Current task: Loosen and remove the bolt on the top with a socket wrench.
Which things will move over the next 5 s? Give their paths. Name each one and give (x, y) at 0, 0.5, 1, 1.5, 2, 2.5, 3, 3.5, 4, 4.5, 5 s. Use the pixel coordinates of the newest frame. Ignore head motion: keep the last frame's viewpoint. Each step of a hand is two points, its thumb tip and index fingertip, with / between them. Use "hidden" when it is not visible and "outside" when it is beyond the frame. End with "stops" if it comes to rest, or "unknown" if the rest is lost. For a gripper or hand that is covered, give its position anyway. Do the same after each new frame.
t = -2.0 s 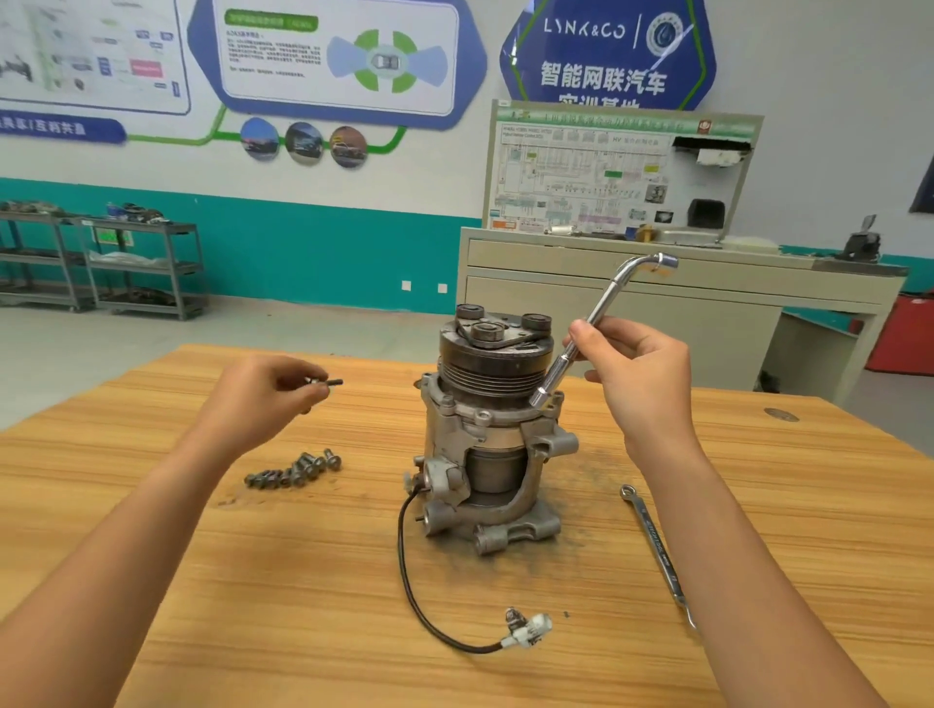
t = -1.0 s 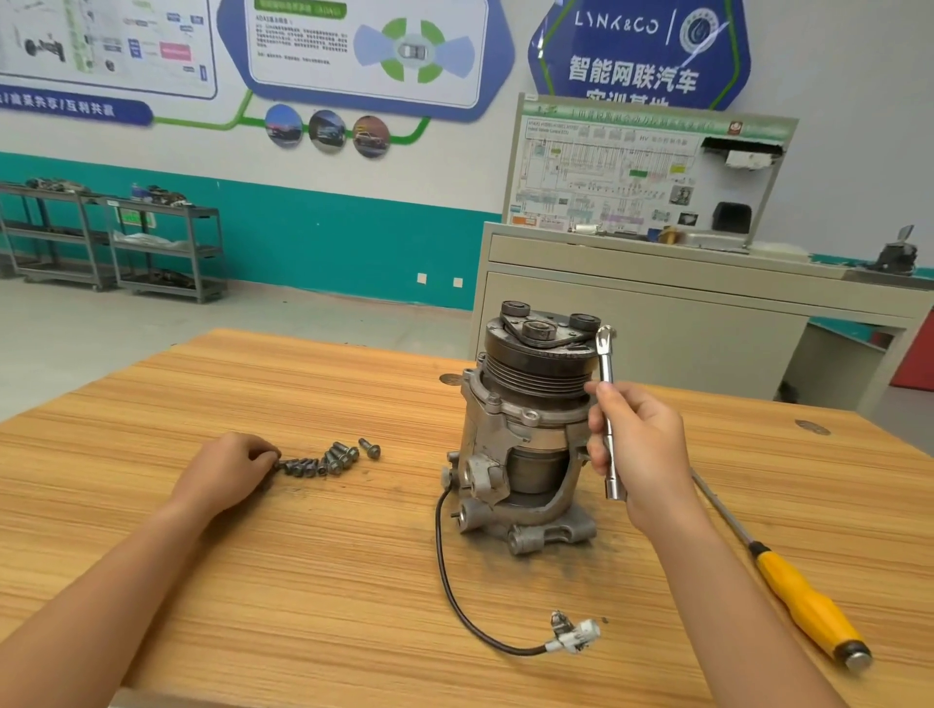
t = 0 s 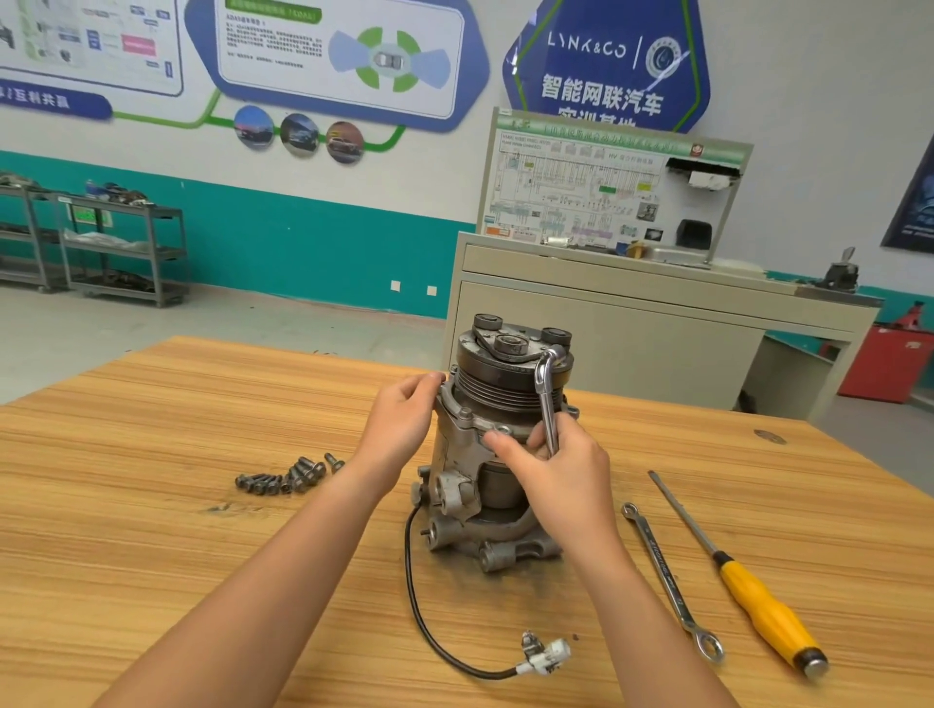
L-shaped chrome socket wrench: (549, 416) (621, 452) (635, 471) (635, 467) (650, 431) (614, 337) (585, 330) (635, 354) (586, 334) stops
metal AC compressor with black cable: (496, 441) (512, 456) (525, 461) (528, 454) (525, 445) stops
left hand: (436, 365)/(460, 374) (458, 413)/(464, 397) (495, 425)/(468, 371) (505, 426)/(488, 389) (509, 411)/(478, 366) (491, 328)/(455, 273) (590, 274)/(585, 229) (692, 300)/(712, 289) (607, 269)/(630, 271) (628, 270)/(608, 295) (668, 255)/(630, 268)
right hand: (488, 429)/(533, 448) (556, 454)/(603, 466) (579, 445)/(614, 412) (586, 443)/(585, 438) (627, 391)/(606, 405) (601, 318)/(592, 315) (571, 314)/(554, 324) (615, 336)/(626, 347) (577, 332)/(576, 337) (572, 322)/(586, 346) (565, 326)/(580, 359)

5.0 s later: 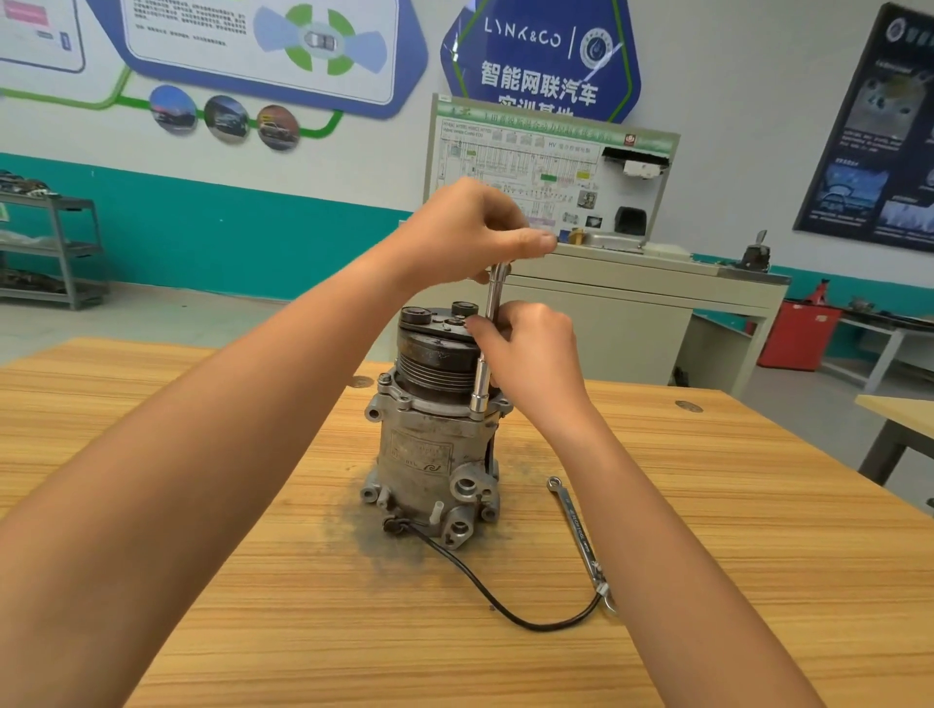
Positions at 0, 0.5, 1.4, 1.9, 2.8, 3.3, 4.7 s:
left hand: (556, 232)/(527, 246) (509, 217)/(504, 249) (515, 278)/(510, 281) (516, 288)/(494, 304) (508, 293)/(504, 299) (501, 298)/(511, 303) (498, 305)/(513, 305)
right hand: (468, 307)/(483, 338) (473, 306)/(488, 314) (471, 312)/(474, 333) (466, 320)/(493, 342) (472, 316)/(470, 327) (477, 317)/(484, 336) (484, 318)/(476, 341)

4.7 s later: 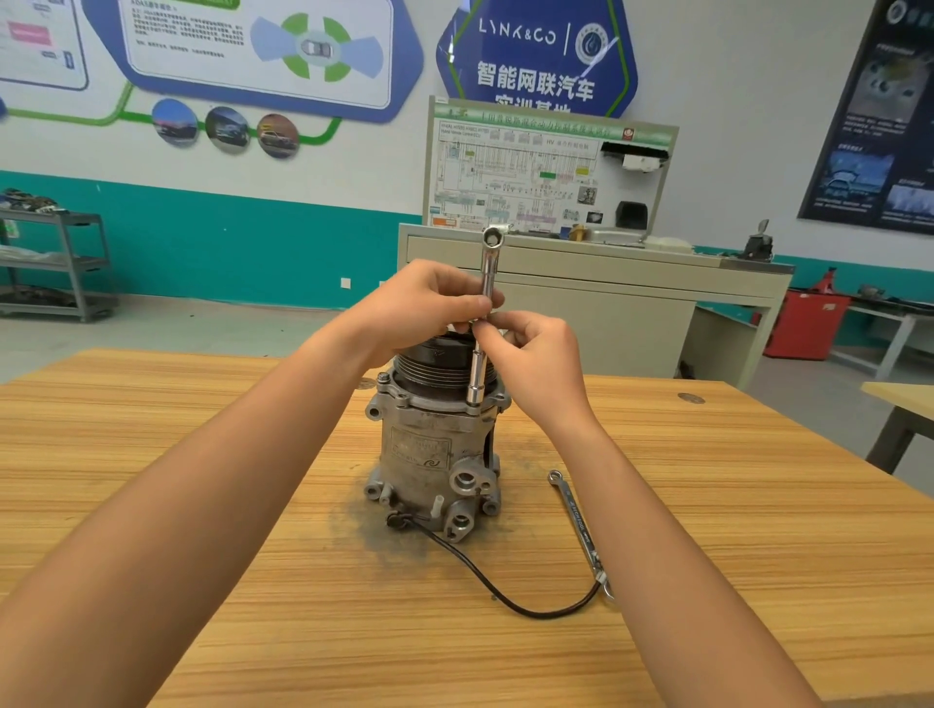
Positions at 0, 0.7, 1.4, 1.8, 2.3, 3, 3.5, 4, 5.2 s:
right hand: (478, 315)/(471, 338) (468, 320)/(469, 344) (466, 316)/(453, 326) (463, 321)/(454, 331) (480, 321)/(473, 325) (466, 320)/(477, 329) (476, 312)/(467, 334) (466, 307)/(450, 328) (468, 320)/(462, 332)

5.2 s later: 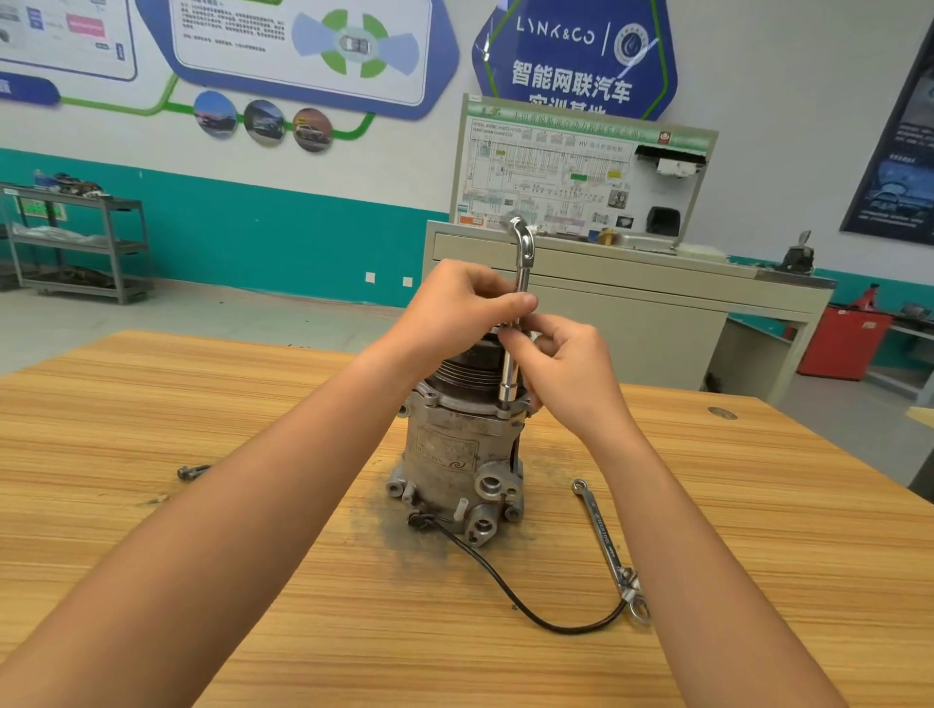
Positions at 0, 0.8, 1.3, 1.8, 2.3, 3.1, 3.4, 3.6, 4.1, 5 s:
L-shaped chrome socket wrench: (517, 307) (521, 308) (521, 306) (520, 305) (523, 305) (524, 304) (521, 304) (521, 304) (594, 292) (542, 350)
small dark steel bolt: (505, 407) (506, 408) (507, 409) (506, 409) (506, 410) (509, 408) (506, 408) (504, 407) (357, 419) (173, 434)
left hand: (537, 295)/(531, 306) (531, 276)/(546, 277) (531, 283)/(548, 275) (529, 280)/(551, 276) (536, 273)/(548, 270) (557, 261)/(547, 263) (540, 267)/(547, 262) (547, 269)/(538, 256) (509, 391)/(535, 374) (174, 436)/(168, 428)
right hand: (503, 321)/(496, 333) (507, 312)/(505, 339) (508, 308)/(500, 336) (505, 318)/(510, 349) (513, 310)/(502, 320) (504, 311)/(508, 314) (498, 313)/(497, 308) (505, 310)/(500, 303) (565, 290)/(569, 284) (530, 343)/(514, 346)

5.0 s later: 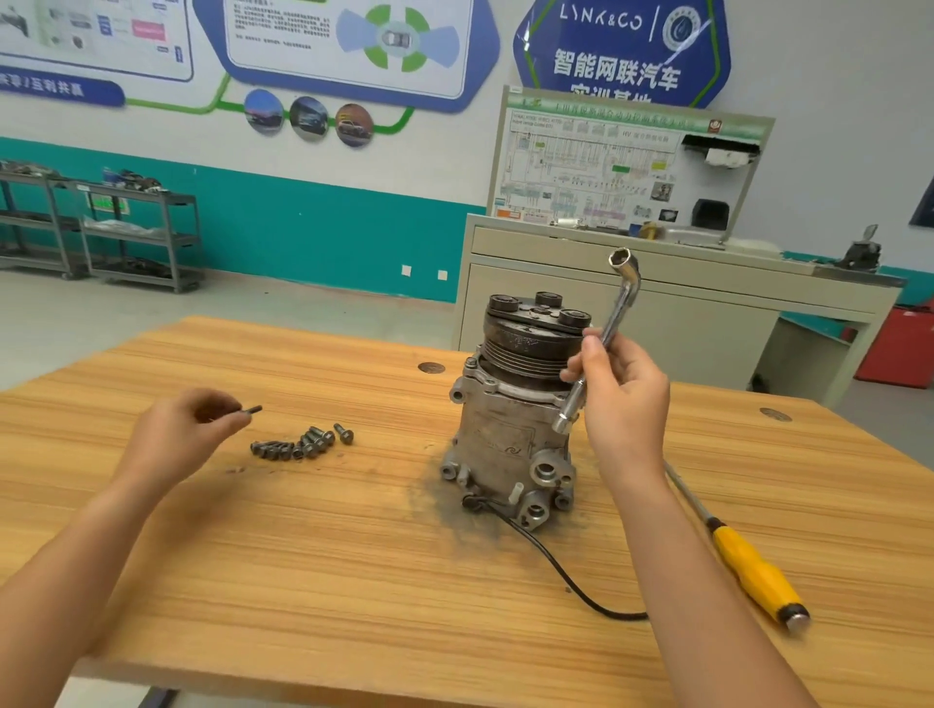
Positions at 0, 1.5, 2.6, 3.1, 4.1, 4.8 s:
L-shaped chrome socket wrench: (604, 340) (588, 402) (617, 415) (613, 413) (620, 330) (558, 295)
small dark steel bolt: (250, 410) (251, 444) stops
left hand: (250, 412)/(243, 405) (250, 421)/(244, 428) (456, 328)/(483, 346) (459, 364)/(465, 365) (451, 356)/(447, 334) (574, 205)/(585, 189)
right hand: (591, 334)/(576, 336) (551, 400)/(573, 386) (580, 395)/(601, 394) (592, 399)/(584, 410) (609, 309)/(590, 304) (541, 274)/(531, 275)

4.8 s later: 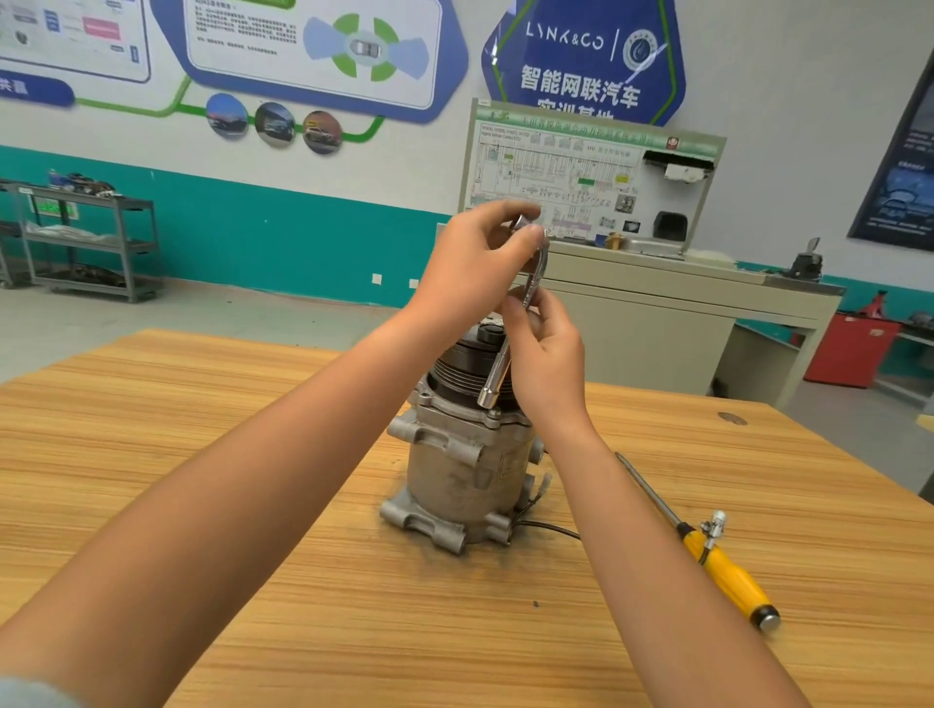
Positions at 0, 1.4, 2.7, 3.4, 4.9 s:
left hand: (535, 222)/(545, 207) (522, 234)/(525, 235) (522, 301)/(543, 298) (528, 299)/(549, 303) (527, 303)/(552, 302)
right hand: (504, 289)/(494, 291) (493, 327)/(505, 327) (504, 324)/(498, 315) (496, 331)/(496, 339) (494, 329)/(500, 323)

